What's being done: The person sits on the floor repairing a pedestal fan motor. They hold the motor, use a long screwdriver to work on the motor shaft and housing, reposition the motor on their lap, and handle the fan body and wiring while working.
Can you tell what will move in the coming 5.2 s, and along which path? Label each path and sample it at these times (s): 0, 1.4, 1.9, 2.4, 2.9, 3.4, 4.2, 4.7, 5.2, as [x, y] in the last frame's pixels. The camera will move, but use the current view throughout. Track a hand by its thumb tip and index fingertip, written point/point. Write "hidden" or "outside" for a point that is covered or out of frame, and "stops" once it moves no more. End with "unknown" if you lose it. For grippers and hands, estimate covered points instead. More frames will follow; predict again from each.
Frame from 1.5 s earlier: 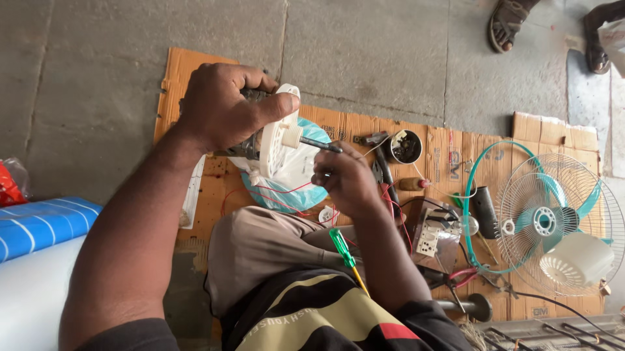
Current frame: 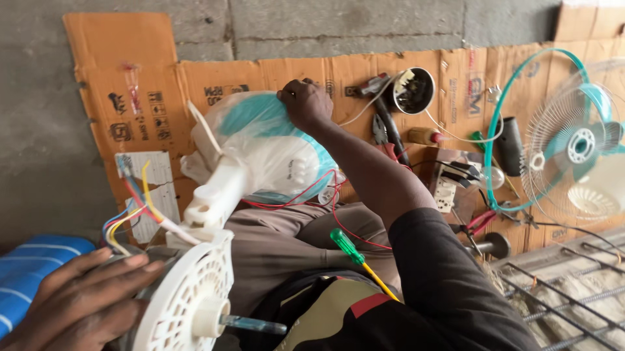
fan motor on white and teal stand: [132, 292] hidden hidden hidden [199, 251] [184, 235] [136, 225] [82, 234] [59, 246]
round white slotted motor cover: [190, 302] hidden hidden hidden [242, 247] [441, 137] [361, 169] [357, 160] [355, 162]
right hand: [268, 83]/[273, 82] [406, 123]/[402, 122] [419, 118]/[411, 118] [400, 119]/[394, 116] [282, 259]/[276, 210] [464, 144]/[464, 117] [410, 163]/[367, 134] [396, 163]/[365, 131] [390, 163]/[364, 133]

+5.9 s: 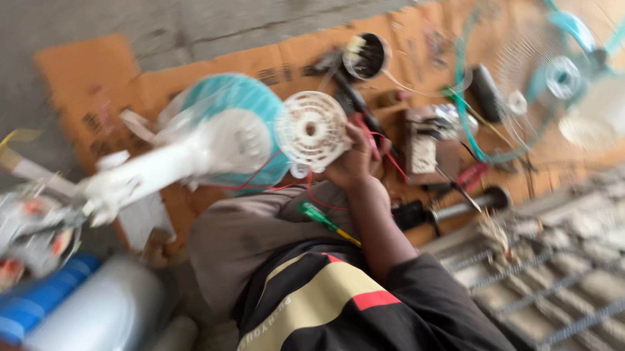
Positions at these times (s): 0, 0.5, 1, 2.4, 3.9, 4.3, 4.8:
fan motor on white and teal stand: [34, 234] [125, 186] [106, 177] [137, 140] [160, 96] [166, 94] [169, 95]
round white slotted motor cover: [311, 130] [472, 126] [541, 123] stops
long yellow screwdriver with green handle: [339, 231] [339, 231] [339, 231] [348, 242] [441, 90] [423, 89] [438, 80]
left hand: [116, 239]/[84, 217] [167, 172]/[135, 135] [168, 187]/[122, 138] [197, 165]/[99, 110] [204, 141]/[128, 60] [206, 141]/[133, 62] [208, 142]/[137, 64]
right hand: [347, 117]/[316, 102] [500, 141]/[481, 121] [510, 125]/[496, 120] [307, 224]/[301, 200] [390, 83]/[386, 69] [362, 75]/[357, 61] [373, 65]/[367, 51]

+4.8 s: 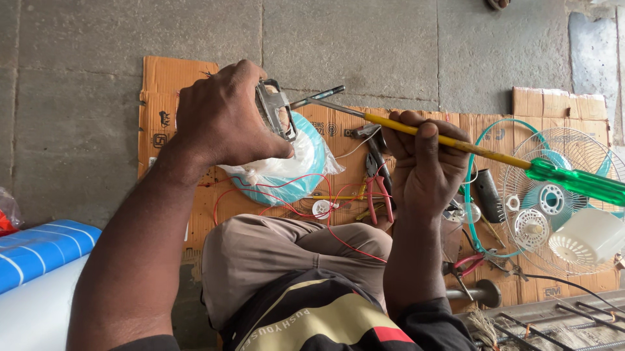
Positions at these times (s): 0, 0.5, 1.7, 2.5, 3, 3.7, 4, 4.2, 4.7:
fan motor on white and teal stand: [270, 110] [271, 111] [274, 113] [274, 116] [274, 117] [273, 109] [235, 103] [238, 100] [242, 115]
long yellow screwdriver with green handle: [474, 149] [473, 146] [468, 124] [456, 107] [457, 104] [472, 164] [483, 179] [486, 179] [468, 169]
left hand: [283, 151]/[258, 83] [282, 150]/[258, 81] [283, 151]/[261, 84] [272, 150]/[270, 83] [272, 152]/[273, 84] [307, 149]/[283, 70] [335, 113]/[324, 109] [323, 100]/[318, 95] [333, 89]/[311, 77]
right hand: [426, 131]/[424, 122] [427, 129]/[422, 121] [435, 109]/[434, 106] [449, 88]/[444, 95] [441, 94]/[441, 98] [437, 152]/[439, 145] [453, 165]/[452, 160] [454, 166]/[454, 161] [443, 157]/[444, 150]

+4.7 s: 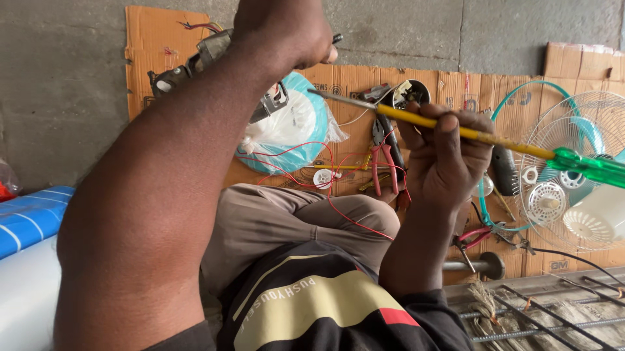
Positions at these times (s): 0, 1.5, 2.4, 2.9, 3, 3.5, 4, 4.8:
fan motor on white and teal stand: [229, 73] [251, 88] [252, 92] stops
long yellow screwdriver with green handle: [478, 136] [470, 103] [467, 96] [474, 92] [475, 91] [468, 94] [470, 94] [479, 91]
left hand: [331, 41]/[306, 27] [330, 37]/[314, 43] [332, 36]/[311, 38] [326, 32]/[311, 41] [331, 31]/[310, 39] [337, 33]/[317, 33] [336, 39]/[313, 29] [334, 35]/[313, 27]
right hand: [451, 122]/[453, 113] [441, 85]/[442, 78] [441, 79]/[439, 76] [446, 74]/[443, 69] [446, 74]/[443, 69] [440, 78]/[440, 73] [440, 76]/[438, 72] [445, 76]/[445, 70]

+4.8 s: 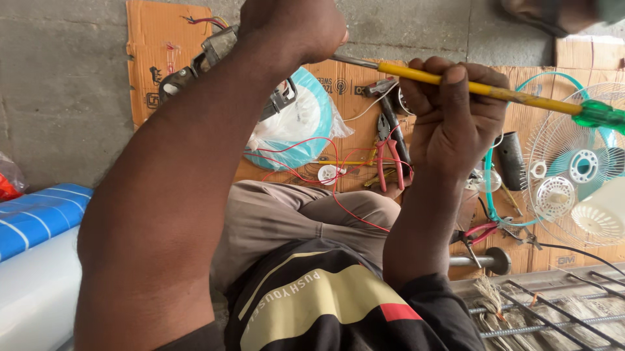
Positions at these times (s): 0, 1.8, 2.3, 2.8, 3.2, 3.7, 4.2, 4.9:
fan motor on white and teal stand: [260, 90] [260, 92] [260, 96] [259, 100] [226, 87] [229, 85] [220, 83] [238, 107]
long yellow screwdriver with green handle: [488, 91] [480, 86] [493, 83] [499, 86] [441, 63] [432, 52] [523, 95] [421, 171]
left hand: [339, 32]/[317, 24] outside/[332, 2] unknown
right hand: [453, 74]/[454, 68] [462, 71]/[461, 68] [468, 63]/[464, 59] [466, 63]/[458, 65] [434, 44]/[420, 43] [337, 29]/[337, 31] [394, 77]/[402, 68] [319, 104]/[325, 91]

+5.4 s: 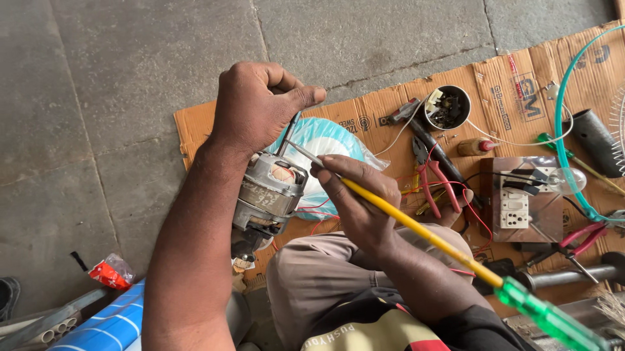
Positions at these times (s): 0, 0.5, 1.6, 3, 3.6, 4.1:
long yellow screwdriver with green handle: [439, 244] [429, 243] [460, 218] [465, 222] [470, 215] [472, 209]
left hand: [320, 93]/[302, 94] [313, 87]/[296, 93] [310, 85]/[301, 91] [319, 96]/[306, 93] stops
right hand: [325, 175]/[326, 159] [325, 160]/[327, 146] [336, 150]/[335, 138] [334, 153]/[335, 141] [333, 151]/[333, 140] [332, 147]/[334, 137]

